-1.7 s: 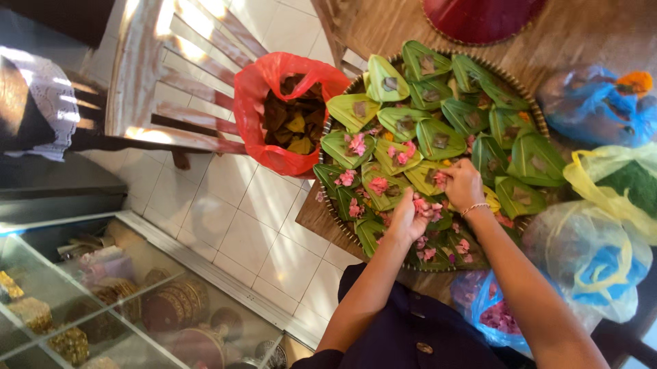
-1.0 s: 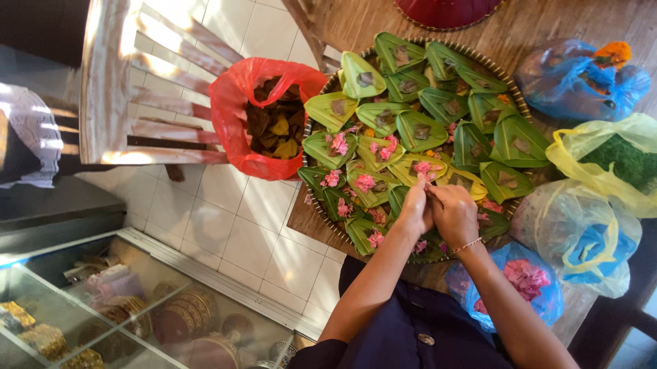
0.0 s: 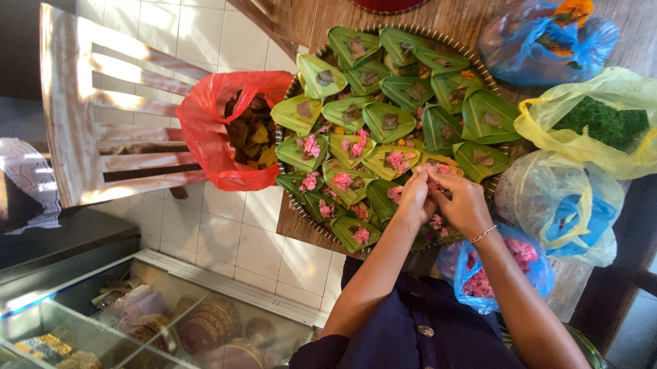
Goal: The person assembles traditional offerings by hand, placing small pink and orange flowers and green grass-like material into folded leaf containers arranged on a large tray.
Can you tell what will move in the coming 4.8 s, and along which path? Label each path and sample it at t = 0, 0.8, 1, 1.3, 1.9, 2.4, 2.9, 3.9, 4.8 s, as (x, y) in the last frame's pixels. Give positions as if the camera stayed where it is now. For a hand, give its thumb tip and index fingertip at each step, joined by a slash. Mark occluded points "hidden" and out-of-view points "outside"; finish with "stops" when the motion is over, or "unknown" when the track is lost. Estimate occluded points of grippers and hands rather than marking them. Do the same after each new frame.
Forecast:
handful of pink petals: hidden hidden hidden hidden hidden (466, 217) (355, 177) (306, 151) (332, 146)
left hand: (420, 166)/(435, 165) (470, 204)/(476, 197) (478, 252)/(487, 244) (463, 258)/(474, 228) (451, 256)/(471, 224) (479, 229)/(476, 212) (358, 164)/(361, 166) (283, 134)/(297, 147) (324, 122)/(344, 144)
right hand: (430, 190)/(430, 173) (495, 181)/(497, 176) (505, 243)/(507, 238) (475, 261)/(481, 248) (474, 256)/(473, 252) (502, 269)/(496, 254) (370, 189)/(367, 183) (293, 108)/(291, 102) (327, 137)/(323, 129)

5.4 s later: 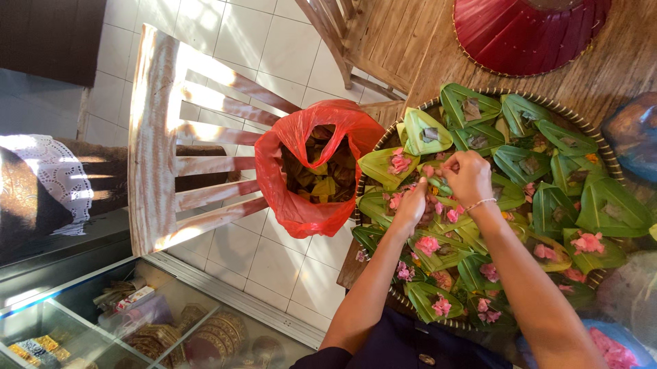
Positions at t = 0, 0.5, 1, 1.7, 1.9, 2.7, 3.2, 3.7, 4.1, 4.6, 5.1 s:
handful of pink petals: (429, 204) (432, 205) (457, 203) (437, 197) (434, 193) (420, 178) (426, 176) (441, 186) (449, 180) (447, 170) (444, 170)
left hand: (422, 177)/(431, 201) (422, 175)/(439, 211) (443, 179)/(462, 195) (422, 171)/(438, 184) (413, 170)/(429, 179) (401, 157)/(410, 162) (408, 158)/(421, 165) (429, 160)/(433, 172) (437, 149)/(448, 174) (427, 147)/(455, 166) (433, 148)/(442, 156)
right hand: (438, 171)/(444, 167) (444, 196)/(440, 192) (476, 192)/(470, 190) (469, 191)/(471, 185) (437, 199)/(437, 186) (436, 136)/(436, 130) (432, 175)/(428, 164) (495, 132)/(495, 129) (485, 138)/(486, 131) (460, 162)/(457, 158) (485, 100)/(480, 102)

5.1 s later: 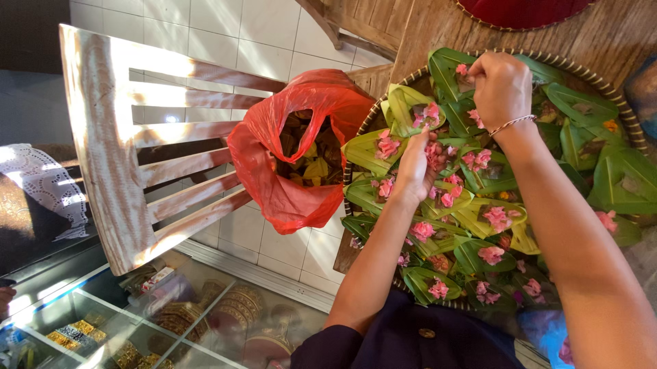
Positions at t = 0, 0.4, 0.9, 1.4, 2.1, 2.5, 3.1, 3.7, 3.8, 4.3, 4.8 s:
folded green leaf container: (580, 107) (580, 107) (580, 107) (580, 107) (580, 107) (580, 107) (580, 107) (573, 90) (576, 91) (577, 103) (571, 92)
handful of pink petals: (435, 155) (456, 161) (477, 165) (445, 144) (453, 159) (473, 155) (470, 158) (481, 154) hidden hidden hidden
left hand: (423, 131)/(433, 139) (439, 125)/(459, 136) (462, 133)/(484, 147) (437, 123)/(441, 133) (430, 120)/(467, 140) (463, 122)/(478, 132) (462, 116)/(488, 125) (482, 114)/(492, 113) (506, 112)/(504, 101) (511, 114)/(502, 108) (522, 109)/(507, 109)
right hand: (478, 72)/(472, 75) (462, 166)/(459, 150) (515, 139)/(512, 133) (490, 105)/(494, 97) (465, 135)/(462, 119) (484, 160)/(476, 150) (522, 68)/(522, 62) (550, 104)/(560, 97) (552, 114)/(569, 108) (560, 127)/(565, 132) (542, 109)/(549, 117)

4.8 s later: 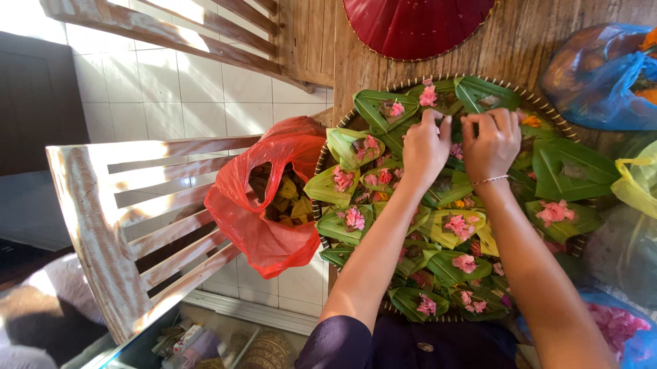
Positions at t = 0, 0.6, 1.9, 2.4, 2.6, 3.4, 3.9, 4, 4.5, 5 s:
blue plastic bag of pink petals: (608, 328) (608, 328) (608, 328) (608, 328) (608, 328) (566, 303) (563, 303) (566, 307) (562, 317) (562, 317)
handful of pink petals: hidden (453, 135) (459, 155) (510, 128) (506, 135) stops
handful of pink petals: hidden hidden hidden hidden hidden hidden hidden hidden (567, 312) (497, 252)
left hand: (449, 120)/(439, 121) (429, 119)/(460, 116) (429, 123)/(472, 124) (466, 144)/(477, 140) (469, 165)/(483, 159) (571, 278)/(582, 292) (566, 294)/(554, 279) (544, 295)/(545, 283) (554, 275)/(570, 281) (462, 216)/(482, 232)
right hand: (465, 117)/(473, 123) (450, 153)/(448, 135) (464, 159)/(460, 140) (524, 135)/(520, 132) (537, 155)/(532, 146) (567, 305)/(562, 288) (534, 290)/(537, 281) (547, 295)/(548, 288) (573, 332)/(565, 316) (516, 276)/(510, 267)

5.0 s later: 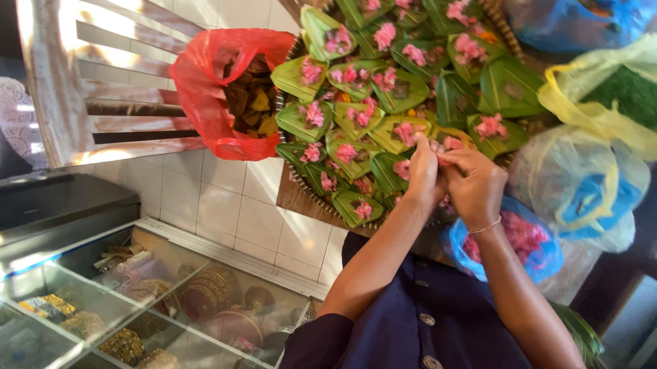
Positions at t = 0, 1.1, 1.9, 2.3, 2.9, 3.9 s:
blue plastic bag of marigolds: (575, 23) (575, 23) (575, 23) (575, 23) (575, 23) outside
handful of pink petals: (439, 154) (435, 123) (463, 142) (489, 219) hidden hidden
left hand: (417, 130)/(433, 145) (425, 97)/(436, 117) (466, 118)/(468, 126) (508, 192)/(526, 206) (522, 150)/(533, 151) outside
right hand: (448, 162)/(443, 150) (436, 119)/(429, 98) (523, 63)/(513, 54) (515, 198)/(512, 190) (538, 210)/(540, 204) outside

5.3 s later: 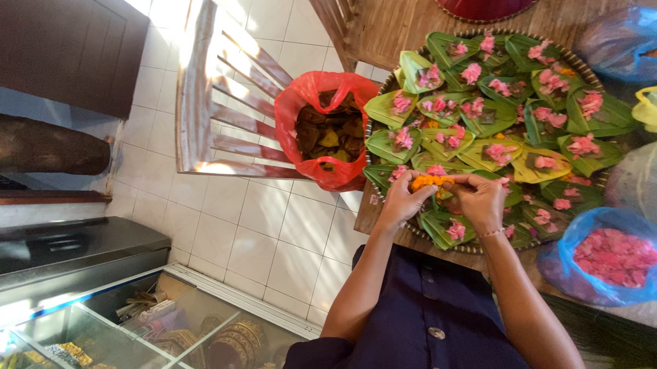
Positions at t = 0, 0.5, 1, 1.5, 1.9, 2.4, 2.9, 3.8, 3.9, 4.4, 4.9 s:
orange marigold flower: (431, 182) (388, 180) (392, 180) (373, 176) (377, 163) (379, 157) (407, 143) (429, 155) (428, 158) (416, 167) (426, 176)
left hand: (434, 187)/(426, 179) (392, 182)/(387, 175) (400, 182)/(396, 176) (375, 177)/(366, 174) (380, 164)/(376, 162) (377, 159)/(375, 152) (415, 144)/(411, 141) (435, 157)/(431, 154) (434, 160)/(432, 158) (422, 170)/(419, 171) (429, 181)/(422, 173)
right hand: (449, 184)/(453, 177) (410, 193)/(413, 188) (405, 180)/(404, 173) (394, 172)/(393, 172) (394, 159)/(389, 155) (394, 137)/(392, 138) (422, 143)/(418, 134) (447, 155)/(445, 146) (443, 161)/(441, 151) (434, 161)/(431, 157) (456, 176)/(454, 172)

